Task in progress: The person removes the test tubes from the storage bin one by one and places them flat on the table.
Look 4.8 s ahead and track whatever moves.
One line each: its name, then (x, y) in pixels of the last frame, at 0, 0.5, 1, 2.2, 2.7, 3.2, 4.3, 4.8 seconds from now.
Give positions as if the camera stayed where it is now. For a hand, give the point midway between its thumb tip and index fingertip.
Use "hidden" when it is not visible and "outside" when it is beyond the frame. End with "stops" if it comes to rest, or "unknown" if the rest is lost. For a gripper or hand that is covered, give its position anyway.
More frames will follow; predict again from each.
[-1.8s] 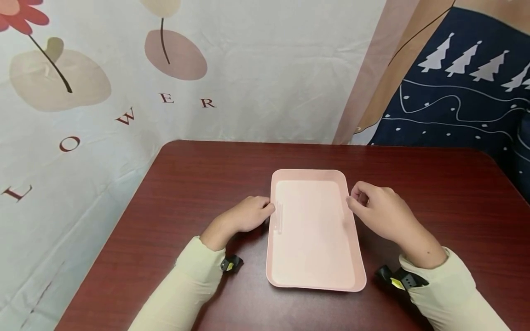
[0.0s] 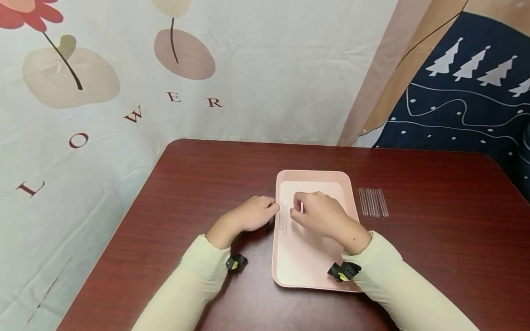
clear test tube: (285, 220) (285, 220) (285, 220) (284, 218) (286, 217) (289, 214) (298, 200) (310, 195)
right hand: (290, 212) (285, 216) (284, 220) (282, 223) (284, 224) (288, 223) (297, 209) (308, 206)

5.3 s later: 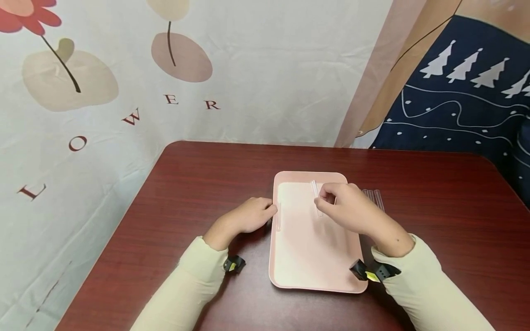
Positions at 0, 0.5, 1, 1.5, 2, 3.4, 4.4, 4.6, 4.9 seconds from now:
clear test tube: (316, 194) (337, 192) (349, 191) (359, 191) (361, 192) (358, 200) stops
right hand: (314, 204) (330, 204) (342, 202) (353, 201) (355, 200) (354, 206) stops

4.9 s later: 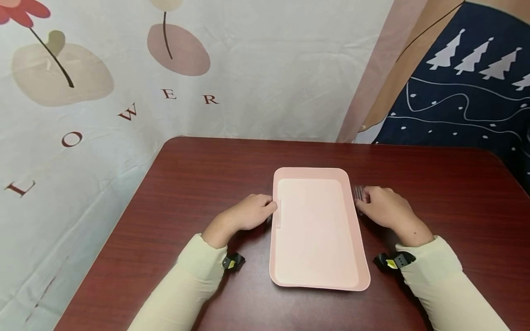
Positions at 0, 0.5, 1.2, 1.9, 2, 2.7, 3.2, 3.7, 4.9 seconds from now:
right hand: (356, 204) (358, 203) (353, 199) (318, 199) (312, 201) (286, 210) (279, 218) (278, 220) (278, 223)

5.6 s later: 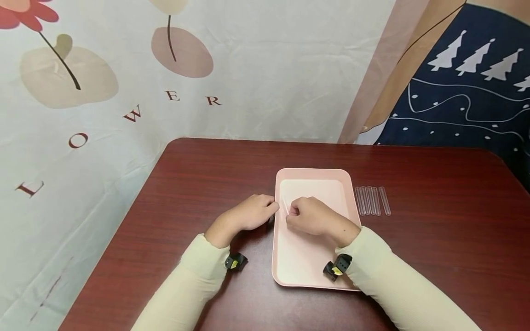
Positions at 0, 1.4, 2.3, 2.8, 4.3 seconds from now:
clear test tube: (287, 211) (295, 193) (325, 184) (345, 183) (382, 183)
right hand: (287, 220) (294, 208) (319, 203) (338, 200) (373, 193)

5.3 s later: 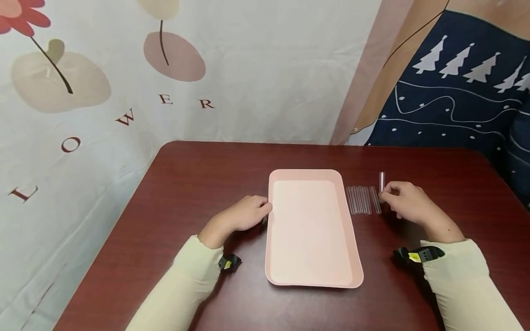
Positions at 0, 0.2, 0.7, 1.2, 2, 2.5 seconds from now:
clear test tube: (382, 187) (382, 188) (381, 192) (381, 196) (377, 198) (376, 200)
right hand: (375, 197) (376, 198) (378, 204) (379, 206) (375, 207) (373, 207)

